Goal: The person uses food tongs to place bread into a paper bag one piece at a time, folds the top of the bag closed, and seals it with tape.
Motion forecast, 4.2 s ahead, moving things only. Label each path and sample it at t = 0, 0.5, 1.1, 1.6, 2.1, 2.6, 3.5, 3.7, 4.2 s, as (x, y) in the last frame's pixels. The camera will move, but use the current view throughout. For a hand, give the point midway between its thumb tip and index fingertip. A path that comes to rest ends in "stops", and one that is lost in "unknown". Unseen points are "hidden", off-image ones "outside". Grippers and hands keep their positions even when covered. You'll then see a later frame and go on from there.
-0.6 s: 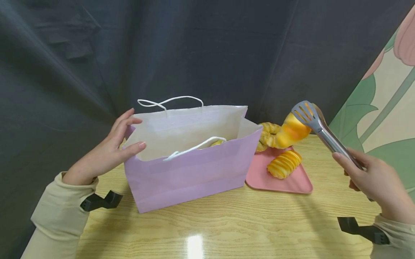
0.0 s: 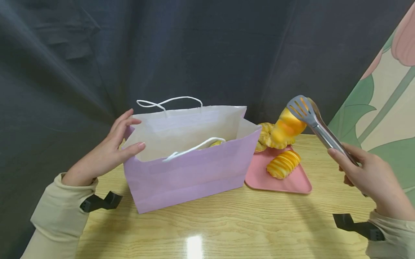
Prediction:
metal food tongs: (321, 128) (319, 125) (318, 120) (317, 113) (315, 107) (308, 103) (282, 100) (276, 102) (257, 111)
smooth golden croissant: (289, 124) (287, 121) (286, 115) (284, 109) (282, 103) (274, 100) (252, 99) (246, 102) (230, 112)
right hand: (338, 156) (335, 151) (334, 144) (333, 140) (333, 135) (325, 134) (303, 126) (297, 127) (281, 132)

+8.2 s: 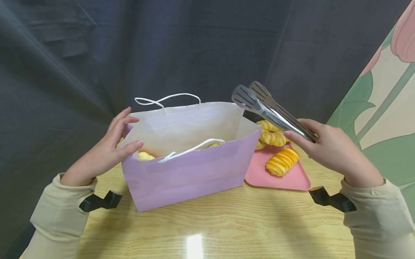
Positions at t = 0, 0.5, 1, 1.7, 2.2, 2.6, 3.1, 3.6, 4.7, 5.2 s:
metal food tongs: hidden (287, 118) (294, 128) (301, 150) (306, 158) (311, 162) (312, 162) (311, 164) (306, 164) (307, 164)

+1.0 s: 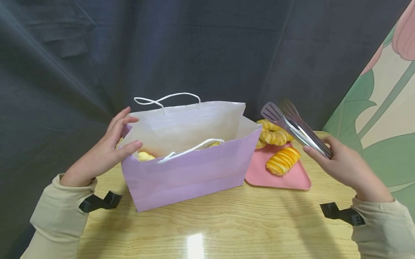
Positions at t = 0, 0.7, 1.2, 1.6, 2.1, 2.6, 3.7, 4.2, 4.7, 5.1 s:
metal food tongs: (294, 127) (302, 149) (306, 157) (312, 161) (313, 161) (312, 163) (307, 163) (308, 163) (316, 161) (319, 158)
right hand: (316, 146) (321, 165) (325, 172) (330, 174) (332, 175) (326, 176) (321, 174) (321, 174) (330, 172) (333, 171)

